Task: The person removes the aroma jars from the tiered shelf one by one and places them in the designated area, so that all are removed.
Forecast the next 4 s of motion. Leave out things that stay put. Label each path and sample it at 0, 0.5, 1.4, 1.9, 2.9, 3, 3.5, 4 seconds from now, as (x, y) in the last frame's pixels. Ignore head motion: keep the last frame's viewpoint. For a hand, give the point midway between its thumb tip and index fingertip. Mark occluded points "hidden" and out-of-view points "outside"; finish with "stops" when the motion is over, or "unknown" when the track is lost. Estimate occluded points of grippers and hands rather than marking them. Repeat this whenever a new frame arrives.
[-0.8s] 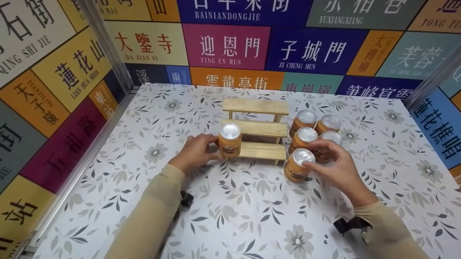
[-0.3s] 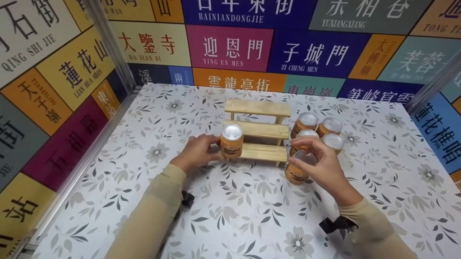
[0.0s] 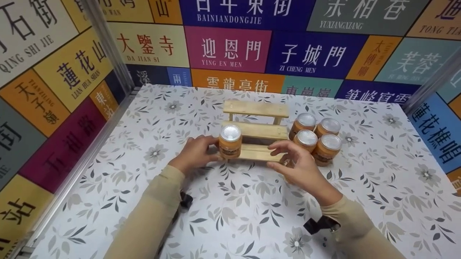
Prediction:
orange aroma jar with silver lid: (230, 142) (230, 142) (230, 141) (233, 144) (257, 151) (261, 151) (285, 153) (313, 149)
right hand: (274, 152) (254, 146) (234, 130) (237, 134) (263, 144) (267, 144) (294, 145) (323, 139)

